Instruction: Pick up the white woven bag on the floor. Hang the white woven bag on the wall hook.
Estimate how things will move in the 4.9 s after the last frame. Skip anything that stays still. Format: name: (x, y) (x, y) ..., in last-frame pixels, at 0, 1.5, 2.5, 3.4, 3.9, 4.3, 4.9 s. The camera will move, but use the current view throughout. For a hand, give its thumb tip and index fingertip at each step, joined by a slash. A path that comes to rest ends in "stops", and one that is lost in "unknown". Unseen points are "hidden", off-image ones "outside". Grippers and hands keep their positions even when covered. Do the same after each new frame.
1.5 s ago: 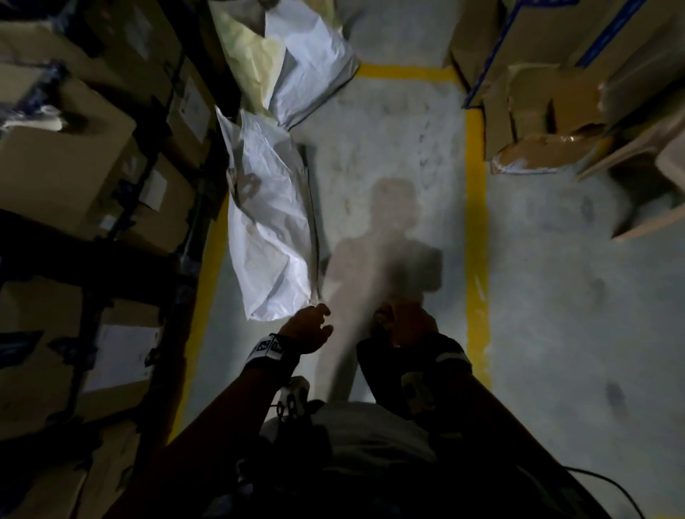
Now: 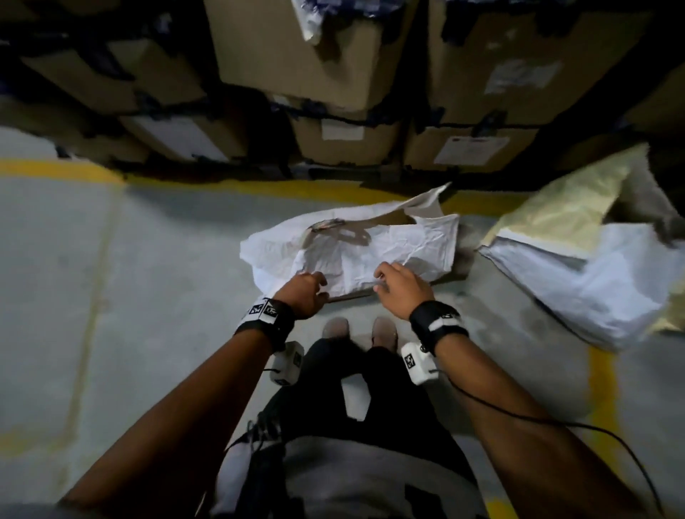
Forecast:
white woven bag: (351, 248) (352, 259) (354, 252) (362, 265) (383, 327) (405, 357) (477, 417)
left hand: (327, 295)/(322, 285) (331, 252)/(327, 249) (329, 227)/(331, 222) (353, 295)/(352, 284) (359, 334)/(355, 322) (401, 402)/(404, 399) outside
right hand: (378, 287)/(379, 279) (363, 257)/(360, 248) (361, 240)/(356, 240) (370, 301)/(353, 277) (410, 329)/(398, 318) (456, 440)/(441, 417) outside

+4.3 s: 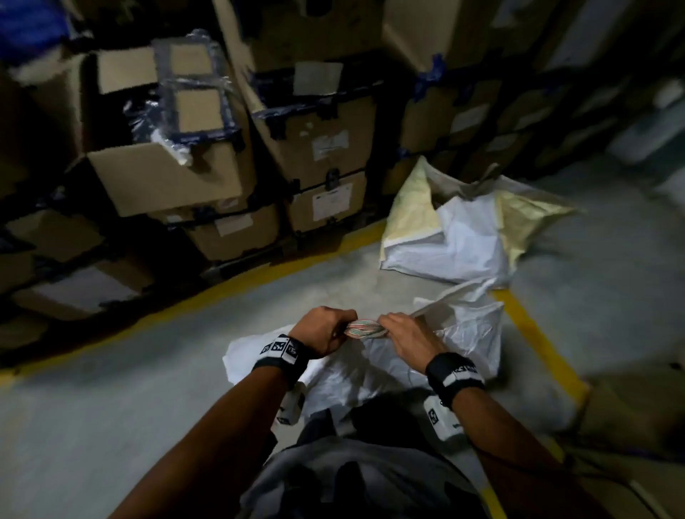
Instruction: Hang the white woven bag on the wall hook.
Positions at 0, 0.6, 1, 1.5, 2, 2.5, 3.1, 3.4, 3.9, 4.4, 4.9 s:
white woven bag: (366, 358) (490, 388) (587, 395) (663, 302) outside outside outside outside outside outside outside
left hand: (350, 332)/(351, 330) (492, 329)/(502, 329) (593, 320)/(610, 314) outside outside outside outside outside outside outside outside
right hand: (397, 337)/(381, 330) (546, 361)/(533, 335) (649, 354)/(632, 328) outside outside outside outside outside outside outside outside

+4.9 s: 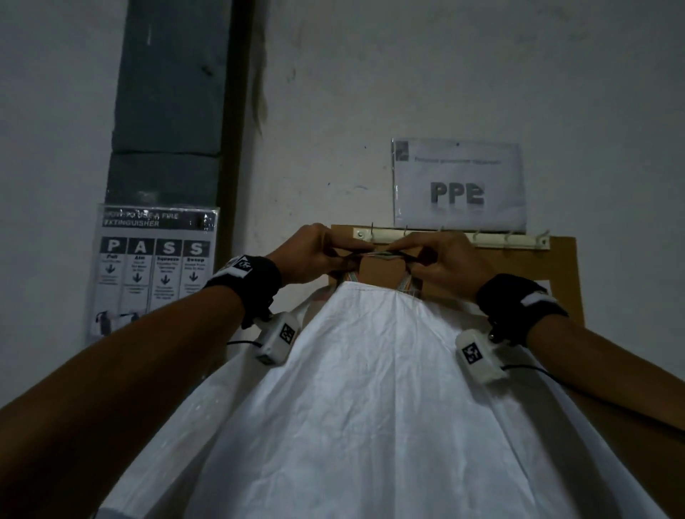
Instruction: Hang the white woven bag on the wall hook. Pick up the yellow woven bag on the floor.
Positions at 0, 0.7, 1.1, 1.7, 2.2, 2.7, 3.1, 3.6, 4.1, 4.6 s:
white woven bag: (369, 412) (370, 350) (370, 346) (368, 350) (370, 372) (390, 400) (366, 443) (366, 443) hidden hidden
left hand: (355, 264)/(370, 246) (358, 221)/(364, 213) (354, 226)/(363, 219) (362, 228)/(362, 224) (363, 244)/(362, 241) (383, 293)/(364, 278) (390, 410)/(364, 398) unknown
right hand: (415, 268)/(394, 250) (401, 228)/(384, 214) (392, 231)/(379, 223) (392, 235)/(379, 227) (386, 250)/(376, 247) (404, 298)/(393, 278) (406, 391)/(415, 388) unknown

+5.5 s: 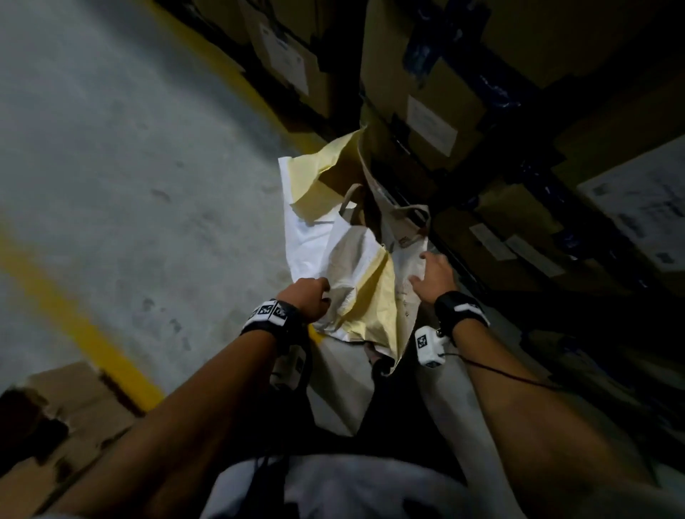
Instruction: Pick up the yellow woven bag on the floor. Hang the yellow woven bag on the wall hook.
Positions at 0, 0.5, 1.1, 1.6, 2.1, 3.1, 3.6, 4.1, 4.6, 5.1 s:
yellow and white woven bag: (353, 251) (350, 235) (340, 218) (336, 219) (333, 211) (329, 252) (346, 377) outside outside outside
left hand: (329, 300)/(326, 289) (337, 231)/(332, 219) (342, 223)/(343, 226) (345, 209)/(342, 213) (335, 242)/(341, 243) (332, 264)/(337, 258) (352, 350)/(355, 338) outside outside unknown
right hand: (410, 274)/(424, 257) (404, 219)/(426, 204) (386, 219)/(376, 225) (380, 225)/(372, 226) (341, 226)/(342, 233) (357, 282)/(356, 269) (388, 378)/(389, 361) outside outside unknown

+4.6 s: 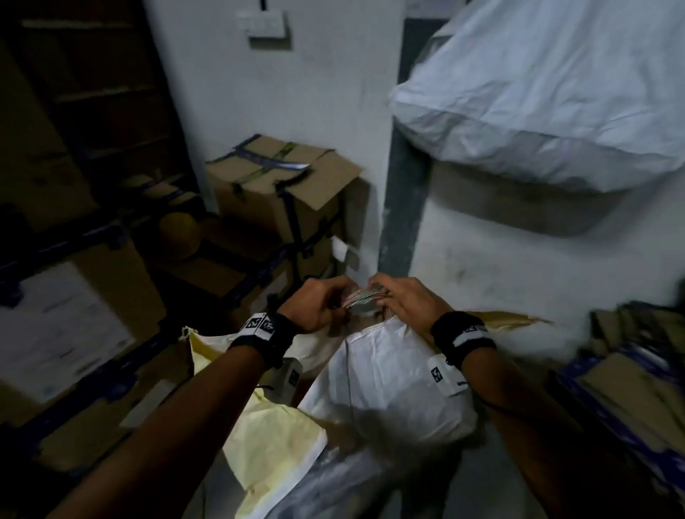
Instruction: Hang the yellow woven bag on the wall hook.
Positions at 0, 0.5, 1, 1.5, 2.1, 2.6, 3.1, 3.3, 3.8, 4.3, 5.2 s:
yellow and white woven bag: (342, 412) (425, 271) (522, 146) (575, 76) (599, 21) (603, 15) (604, 16) (600, 18) (598, 20) (597, 18) (593, 24)
left hand: (347, 315)/(355, 294) (442, 175)/(452, 155) (559, 8)/outside outside outside outside outside outside outside outside outside
right hand: (381, 301)/(370, 290) (476, 170)/(470, 166) (602, 2)/outside outside outside outside outside outside outside outside outside

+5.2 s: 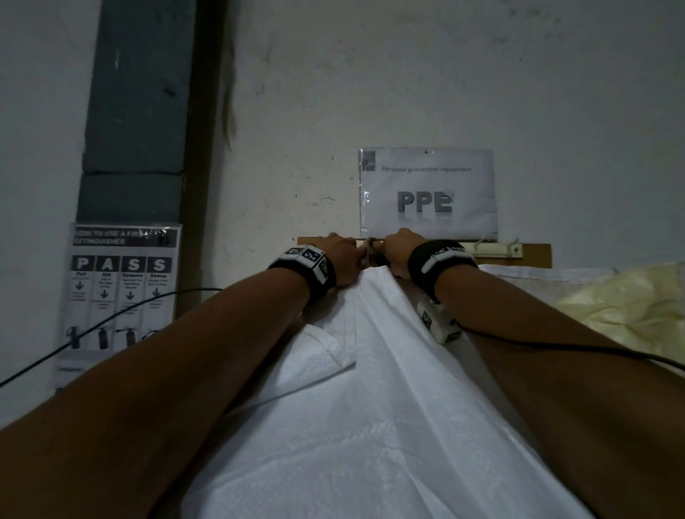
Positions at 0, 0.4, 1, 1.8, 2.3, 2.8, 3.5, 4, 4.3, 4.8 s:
yellow and white woven bag: (380, 401) (381, 412) (399, 449) outside (436, 489) (409, 433) (396, 405) (378, 392) (378, 400) (381, 417)
left hand: (365, 258)/(356, 255) (361, 260)/(339, 268) (366, 307)/(358, 294) (379, 483)/(385, 474) (389, 271)/(390, 262) (391, 304)/(385, 254) (345, 267)/(371, 251) (330, 260)/(355, 247) (329, 274)/(352, 262) (336, 296)/(353, 276)
right hand: (391, 256)/(392, 254) (395, 251)/(402, 251) (385, 308)/(387, 301) (391, 355)/(397, 359) (428, 293)/(429, 298) (417, 245)/(418, 249) (407, 242)/(408, 234) (395, 239)/(396, 239) (394, 260)/(393, 255) (400, 274)/(391, 258)

